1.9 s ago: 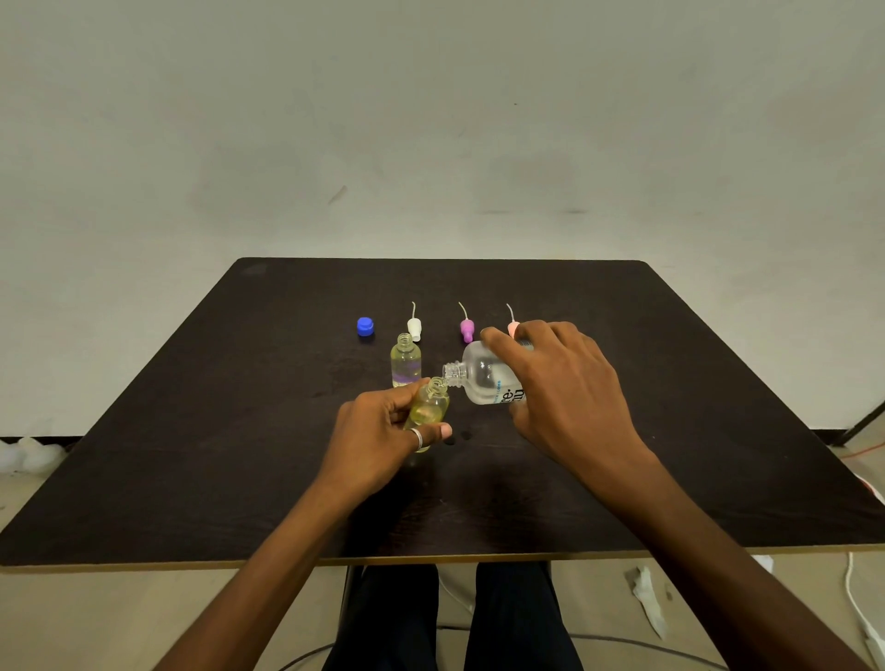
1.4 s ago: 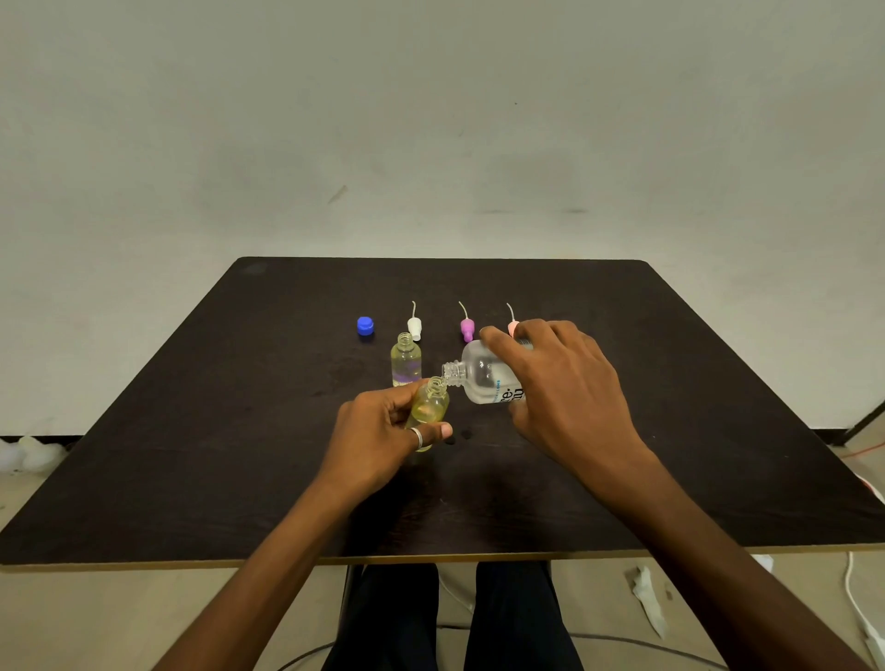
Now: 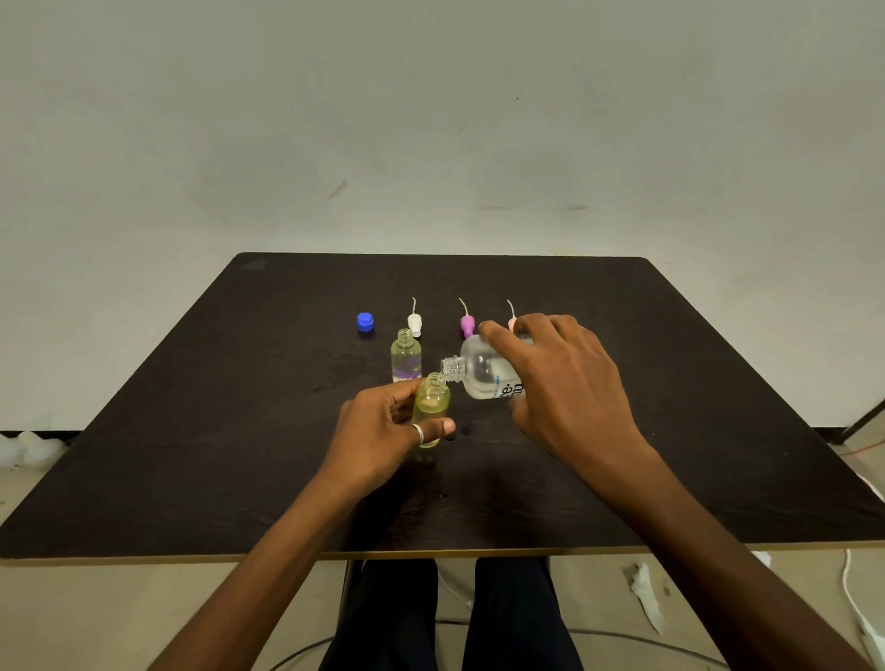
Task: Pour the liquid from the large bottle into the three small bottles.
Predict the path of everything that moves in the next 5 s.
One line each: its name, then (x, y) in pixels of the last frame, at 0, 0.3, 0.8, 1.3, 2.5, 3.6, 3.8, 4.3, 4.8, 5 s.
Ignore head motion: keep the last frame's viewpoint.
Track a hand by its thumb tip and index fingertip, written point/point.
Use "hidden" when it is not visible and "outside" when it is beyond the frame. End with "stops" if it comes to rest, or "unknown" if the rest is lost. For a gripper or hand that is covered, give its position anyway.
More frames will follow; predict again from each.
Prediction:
large clear renu bottle: (520, 365) (520, 364) (520, 363) (520, 363) (520, 363) (585, 328) (596, 324) (602, 320) (608, 321) (610, 320)
small yellow bottle: (431, 408) (431, 407) (433, 408) (433, 407) (433, 408) (460, 381) (481, 362) (476, 362) (474, 369) (474, 369)
left hand: (453, 425)/(449, 392) (453, 424)/(450, 394) (455, 425)/(450, 393) (454, 425)/(450, 391) (455, 425)/(448, 385) (484, 392)/(472, 366) (502, 371)/(486, 352) (501, 375)/(474, 345) (544, 408)/(518, 366) (567, 375)/(534, 335)
right hand: (527, 393)/(498, 326) (526, 390)/(498, 325) (527, 392)/(499, 325) (527, 390)/(498, 325) (525, 393)/(498, 326) (553, 342)/(592, 291) (561, 334)/(605, 287) (567, 326)/(611, 283) (575, 329)/(619, 282) (577, 328)/(621, 281)

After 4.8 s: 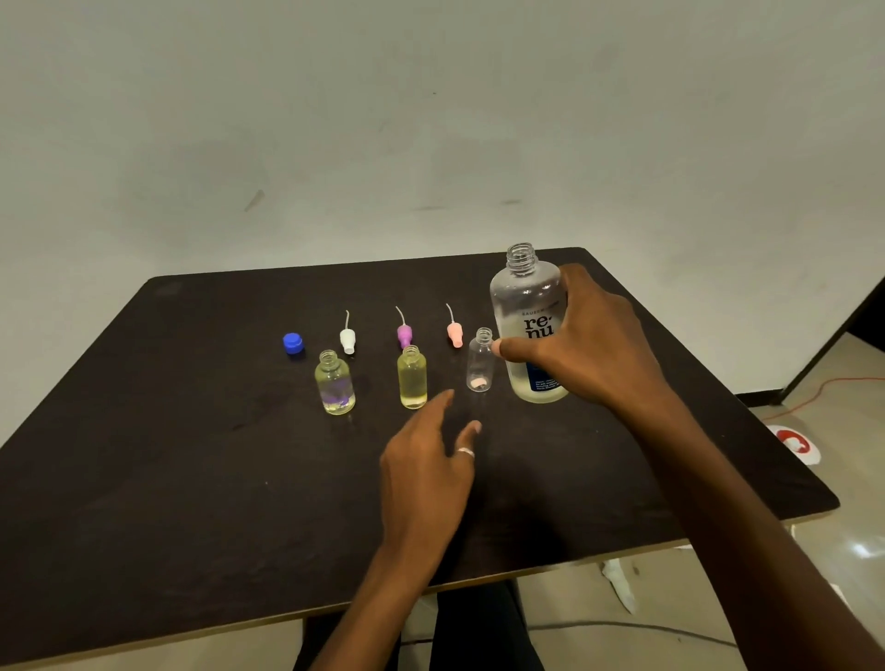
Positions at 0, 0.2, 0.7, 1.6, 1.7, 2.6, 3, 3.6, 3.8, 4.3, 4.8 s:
large clear renu bottle: (531, 327) (533, 326) (532, 325) (439, 378) (437, 383) (447, 374) (449, 373) (454, 367) stops
small clear bottle: (480, 361) (480, 361) (486, 379) (347, 407) (347, 406) (346, 413) (347, 416) (350, 419) stops
left hand: (480, 423)/(449, 380) (503, 383)/(468, 344) (506, 397)/(483, 375) (373, 439)/(344, 377) (373, 438)/(343, 377) (376, 444)/(347, 378) (378, 447)/(349, 379) stops
right hand: (497, 339)/(539, 284) (499, 338)/(541, 283) (500, 341)/(539, 279) (423, 425)/(425, 339) (425, 426)/(424, 342) (446, 408)/(425, 324) (454, 409)/(429, 327) (461, 405)/(430, 326) (461, 404)/(429, 327) (465, 399)/(428, 324) (467, 400)/(428, 327)

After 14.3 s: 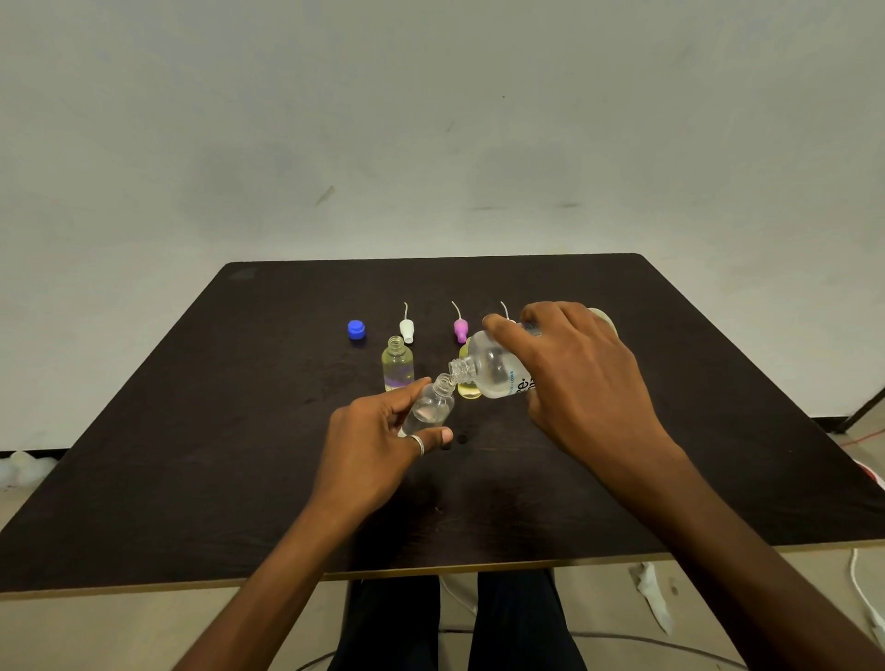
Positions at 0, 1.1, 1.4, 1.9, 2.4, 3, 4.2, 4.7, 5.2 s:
left hand: (449, 436)/(428, 372) (451, 436)/(428, 372) (450, 435)/(429, 372) (451, 437)/(428, 372) (450, 437)/(430, 372) (452, 436)/(443, 378) (455, 438)/(443, 382) stops

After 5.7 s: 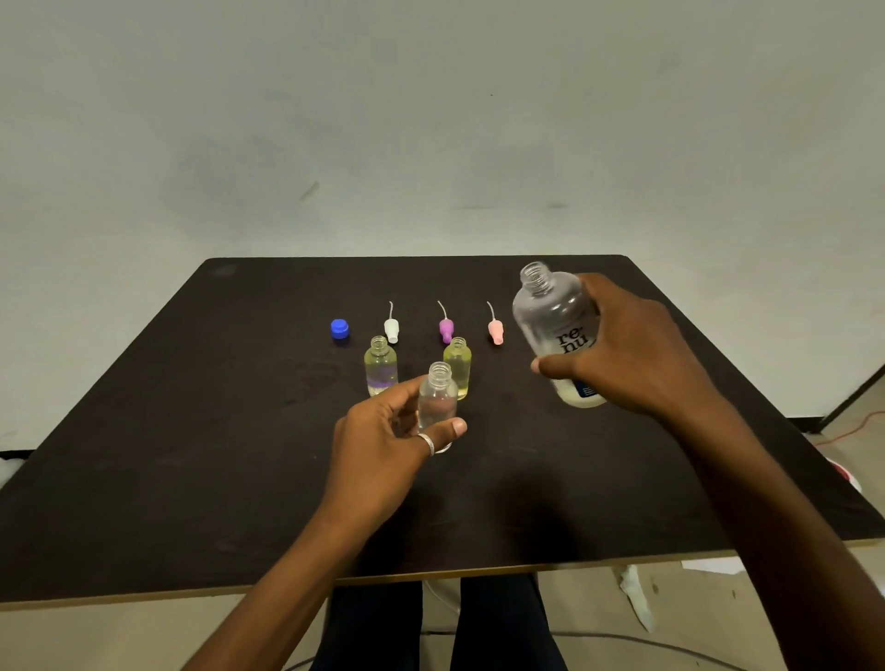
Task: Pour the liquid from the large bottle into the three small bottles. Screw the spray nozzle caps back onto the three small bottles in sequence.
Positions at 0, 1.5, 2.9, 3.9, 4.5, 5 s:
large clear renu bottle: (561, 336) (593, 353) (585, 341) stops
small clear bottle: (437, 404) (514, 356) (465, 331) stops
white spray nozzle cap: (391, 328) (391, 328) (388, 331) (391, 284) (383, 302) (376, 334)
left hand: (465, 425)/(452, 376) (532, 381)/(501, 348) (402, 381)/(356, 342) (392, 378)/(372, 349) stops
right hand: (537, 361)/(558, 286) (562, 381)/(607, 349) (378, 330)/(378, 313) (394, 291)/(374, 284) (390, 306)/(373, 300) (382, 338)/(364, 334)

